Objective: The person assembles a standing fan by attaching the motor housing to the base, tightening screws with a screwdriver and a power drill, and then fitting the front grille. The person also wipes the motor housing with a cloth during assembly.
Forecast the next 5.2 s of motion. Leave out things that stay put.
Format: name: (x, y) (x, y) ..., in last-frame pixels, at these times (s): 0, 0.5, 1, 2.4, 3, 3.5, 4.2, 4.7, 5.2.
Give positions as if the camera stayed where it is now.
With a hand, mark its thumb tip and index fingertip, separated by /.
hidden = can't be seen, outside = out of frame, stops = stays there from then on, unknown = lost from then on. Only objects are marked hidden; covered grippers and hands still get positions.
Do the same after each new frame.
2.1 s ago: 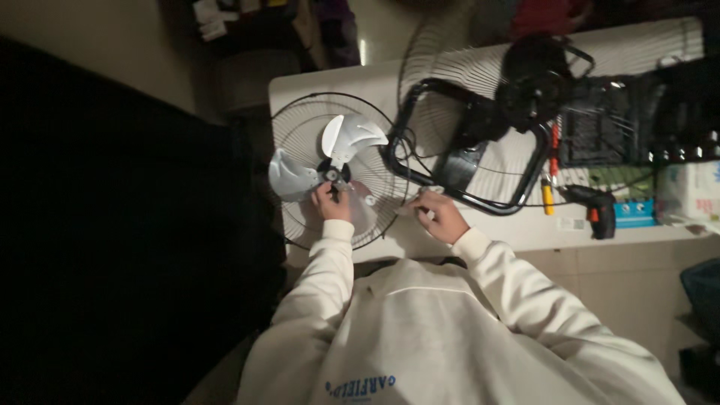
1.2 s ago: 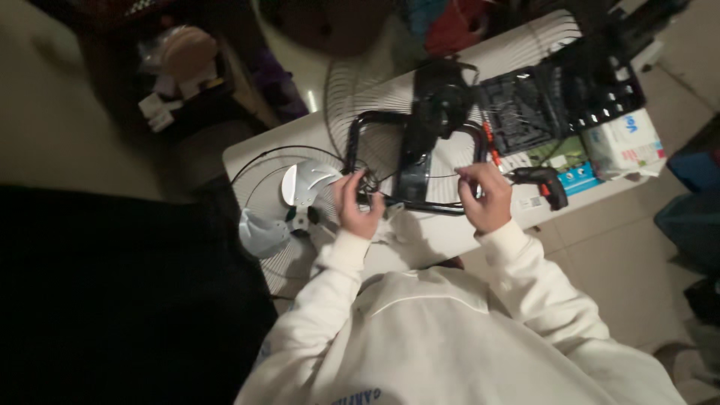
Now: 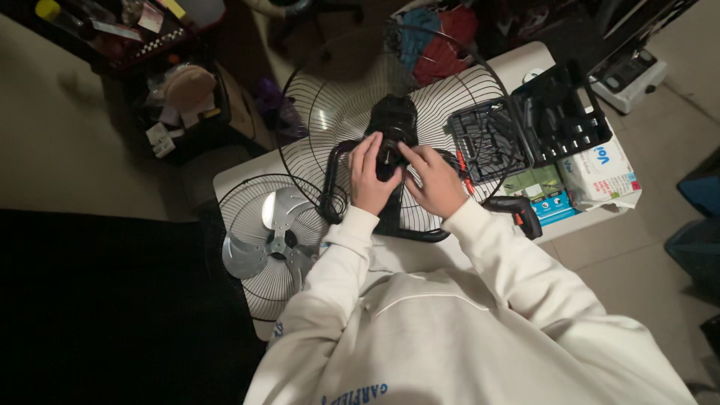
black plastic grille lock nut: (388, 156) (387, 156) (389, 155) (384, 155) (384, 155) (381, 188) (380, 155) (385, 152) (387, 150)
left hand: (397, 167)/(378, 135) (394, 163)/(380, 142) (390, 163)/(388, 140) (392, 164)/(378, 143) (391, 170)/(374, 147) (383, 184)/(382, 169) (380, 161)/(375, 142) (377, 153)/(375, 143) (380, 152)/(380, 140)
right hand: (409, 178)/(404, 149) (402, 175)/(396, 142) (399, 160)/(400, 145) (398, 163)/(394, 144) (397, 161)/(391, 141) (394, 165)/(374, 140) (394, 171)/(390, 152) (393, 160)/(393, 150) (395, 159)/(394, 148)

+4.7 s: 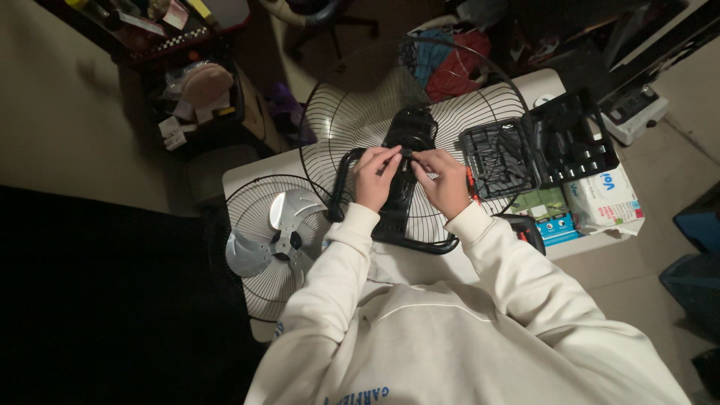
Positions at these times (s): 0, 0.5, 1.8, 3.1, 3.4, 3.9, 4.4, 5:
left hand: (398, 157)/(397, 147) (401, 155)/(402, 144) (396, 165)/(392, 155) (399, 160)/(396, 152) (399, 164)/(397, 156) (423, 195)/(417, 198) (411, 169)/(396, 152) (407, 168)/(401, 146)
right hand: (414, 164)/(414, 154) (415, 163)/(416, 152) (413, 164)/(418, 154) (415, 159)/(415, 149) (416, 161)/(415, 151) (433, 166)/(424, 143) (422, 169)/(419, 149) (498, 140)/(527, 107)

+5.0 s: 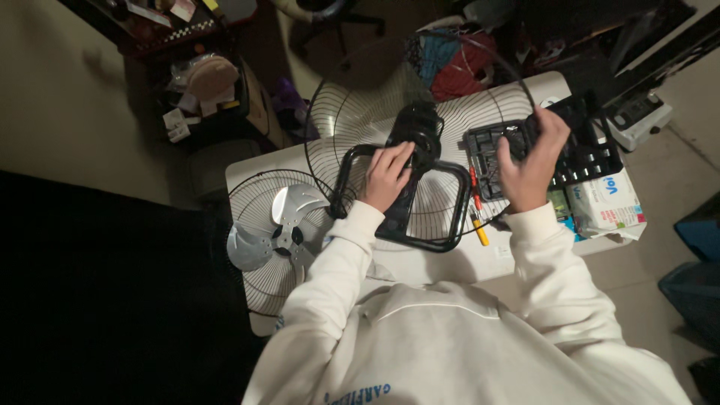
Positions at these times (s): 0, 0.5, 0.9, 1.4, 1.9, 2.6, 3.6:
left hand: (411, 168)/(406, 147) (414, 176)/(412, 162) (402, 163)/(403, 142) stops

